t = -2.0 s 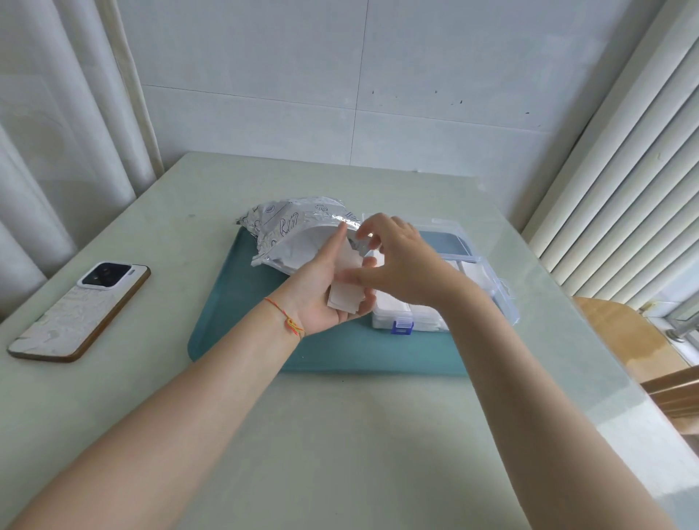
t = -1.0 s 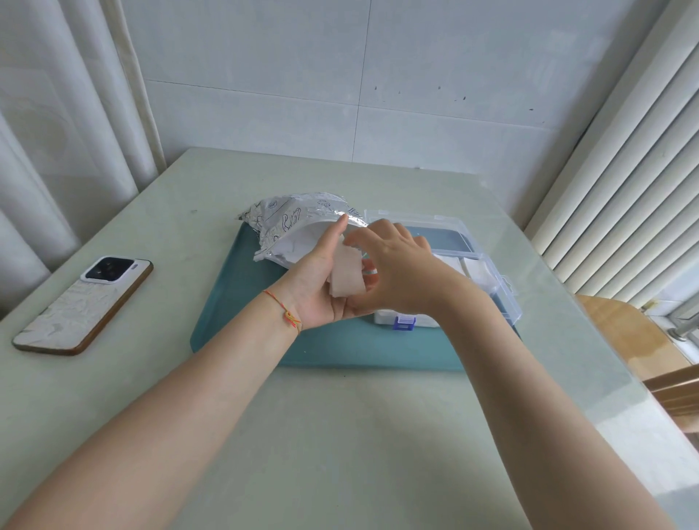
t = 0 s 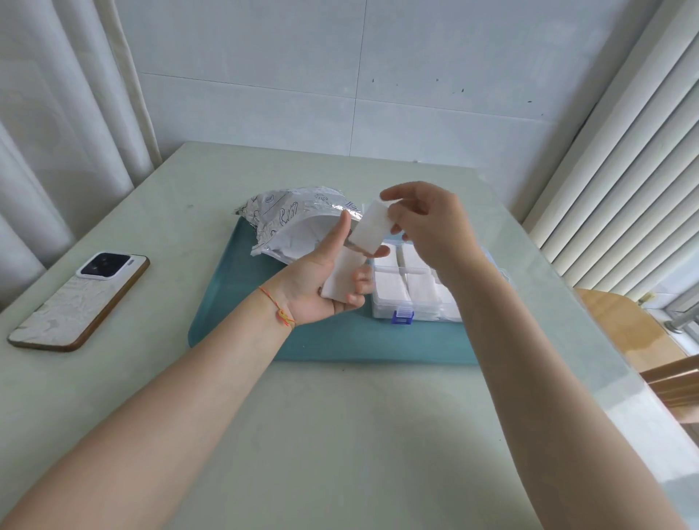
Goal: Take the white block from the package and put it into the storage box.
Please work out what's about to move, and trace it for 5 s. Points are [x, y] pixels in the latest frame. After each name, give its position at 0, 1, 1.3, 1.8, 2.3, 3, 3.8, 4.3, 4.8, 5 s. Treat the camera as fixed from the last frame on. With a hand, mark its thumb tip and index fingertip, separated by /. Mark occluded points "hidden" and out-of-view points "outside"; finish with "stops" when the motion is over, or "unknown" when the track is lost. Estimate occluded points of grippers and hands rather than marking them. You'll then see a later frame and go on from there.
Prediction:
stack of white pads: [345, 273] [341, 268] [340, 268] [334, 270] [372, 264] [456, 294] [461, 302] [452, 300] stops
left hand: [347, 211]/[387, 256] [330, 200]/[363, 238] [332, 197]/[366, 233] [318, 198]/[347, 243] [374, 197]/[424, 242] [433, 271]/[435, 272] [439, 279]/[426, 299] [268, 254]/[274, 238] [276, 253]/[286, 226] [277, 253]/[292, 229]
right hand: [398, 214]/[382, 202] [333, 296]/[327, 197] [335, 292]/[324, 192] [333, 295]/[323, 195] [371, 242]/[370, 244] [459, 277]/[468, 266] [459, 265]/[467, 278] [324, 246]/[314, 237] [300, 248]/[309, 230] [301, 246]/[306, 243]

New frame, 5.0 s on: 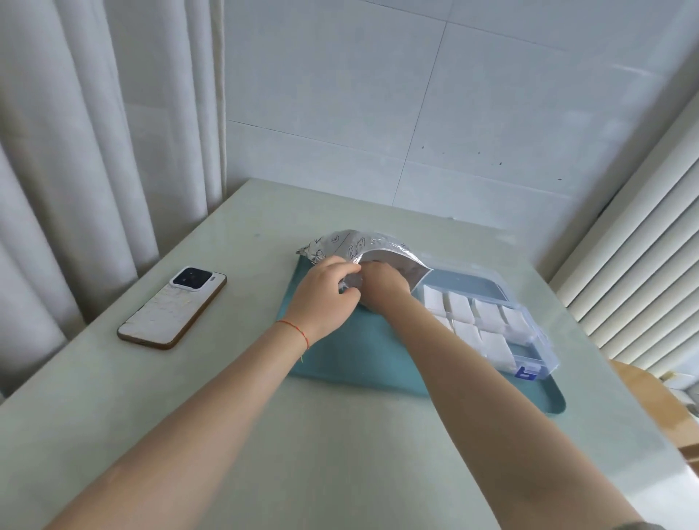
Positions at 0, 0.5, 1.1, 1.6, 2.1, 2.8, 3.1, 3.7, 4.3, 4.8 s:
stack of white pads: hidden hidden [415, 285] [416, 300] [423, 289] [422, 287] [425, 288] [417, 277] stops
left hand: [346, 287]/[360, 268] [348, 283]/[357, 264] [407, 289]/[401, 297] [398, 310]/[405, 308] [418, 280]/[430, 284] [418, 272]/[436, 278] [426, 278]/[431, 283] [421, 259]/[436, 268] [422, 257]/[446, 261] [418, 255]/[437, 263]
right hand: [359, 283]/[361, 281] [368, 273]/[365, 277] [424, 283]/[420, 299] [451, 291]/[446, 299] [436, 280]/[446, 278] [436, 273]/[447, 279] [435, 271]/[442, 277] [406, 299]/[412, 260] [408, 300]/[410, 256] [407, 305]/[408, 267]

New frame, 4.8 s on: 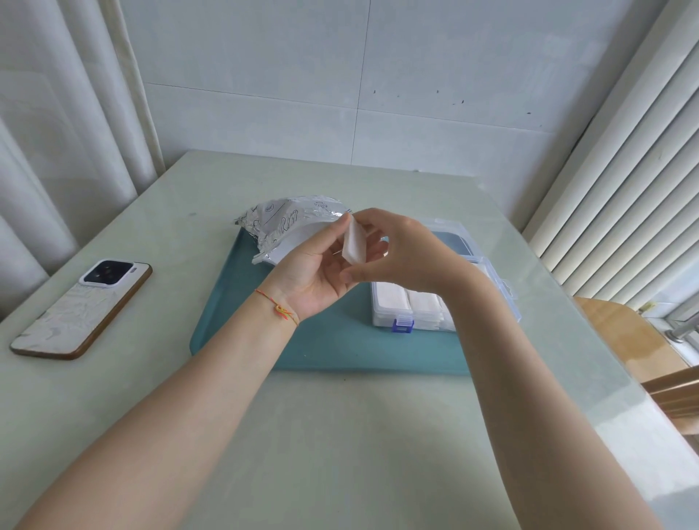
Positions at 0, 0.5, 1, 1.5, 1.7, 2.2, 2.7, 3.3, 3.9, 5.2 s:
silver foil package: [293, 225] [293, 225] [293, 225] [293, 225] [293, 225] [293, 225] [322, 232] [312, 220] [313, 221] [294, 229]
stack of white pads: [354, 242] [356, 245] [373, 240] [459, 288] [462, 306] [461, 313] [457, 306] stops
left hand: [351, 215]/[376, 223] [354, 219]/[376, 225] [376, 220]/[393, 227] [433, 264]/[435, 272] [443, 273]/[452, 280] [464, 290]/[437, 312] [302, 253]/[304, 259] [270, 224]/[296, 202] [277, 211]/[303, 197] [374, 237]/[359, 205]
right hand: [344, 274]/[345, 231] [342, 276]/[349, 245] [388, 234]/[380, 239] [469, 275]/[465, 273] [468, 284]/[464, 285] [467, 294]/[468, 294] [361, 254]/[359, 266] [323, 251]/[308, 209] [326, 241]/[326, 227] [386, 242]/[388, 240]

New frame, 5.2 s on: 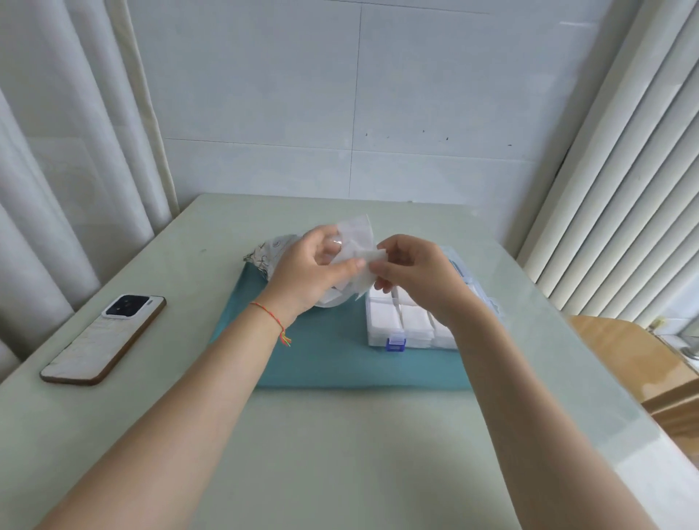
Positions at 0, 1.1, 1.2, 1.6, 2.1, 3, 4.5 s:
stack of white pads: [356, 254] [366, 249] [364, 249] [375, 260] [372, 259] [373, 260] [394, 265]
left hand: [362, 263]/[348, 236] [371, 254]/[357, 269] [371, 253]/[356, 266] [369, 267]/[375, 266] [369, 262]/[377, 264] [365, 251]/[373, 259] [389, 279]/[404, 278]
right hand: [373, 266]/[375, 265] [413, 280]/[411, 279] [421, 268]/[419, 267] [398, 264]/[398, 265] [386, 259]/[391, 257] [395, 258]/[396, 255] [400, 246]/[402, 249]

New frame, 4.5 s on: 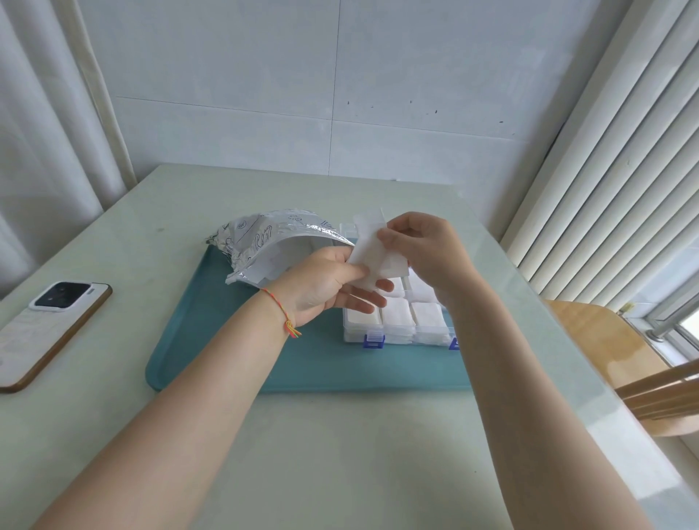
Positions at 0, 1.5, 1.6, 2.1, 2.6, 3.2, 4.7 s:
stack of white pads: [375, 254] [358, 256] [358, 256] [345, 260] [356, 273] [342, 272] [346, 261]
left hand: [368, 269]/[386, 268] [372, 266]/[378, 258] [373, 265]/[379, 258] [357, 228]/[377, 245] [355, 211]/[391, 261] [351, 207]/[370, 248] [338, 205]/[374, 242]
right hand: [381, 232]/[384, 235] [378, 233]/[370, 225] [373, 235]/[362, 228] [420, 208]/[415, 203] [357, 250]/[359, 227] [337, 308]/[338, 237] [326, 285]/[343, 237]

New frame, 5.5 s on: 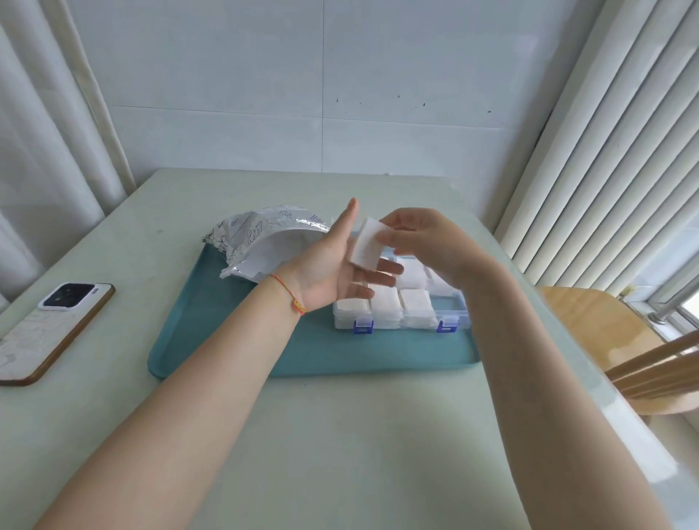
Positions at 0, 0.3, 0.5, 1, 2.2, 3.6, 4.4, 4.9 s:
silver foil package: [268, 242] [268, 242] [268, 242] [268, 242] [275, 229] [269, 239] stops
stack of white pads: [370, 244] [435, 276] [421, 296] [418, 310] [416, 300] hidden hidden hidden
bunch of white pads: hidden hidden hidden hidden hidden [314, 260] [346, 256] [355, 250]
left hand: [360, 200]/[400, 246] [398, 249]/[400, 260] [396, 270]/[403, 279] [416, 295]/[395, 310] [235, 250]/[247, 223] [295, 289]/[291, 272] [319, 293]/[305, 273] [291, 268]/[292, 266]
right hand: [379, 238]/[375, 242] [440, 264]/[428, 261] [432, 281]/[431, 274] [425, 294]/[421, 295] [275, 245]/[279, 244] [333, 269]/[332, 268] [374, 263]/[368, 260] [382, 257]/[376, 254]

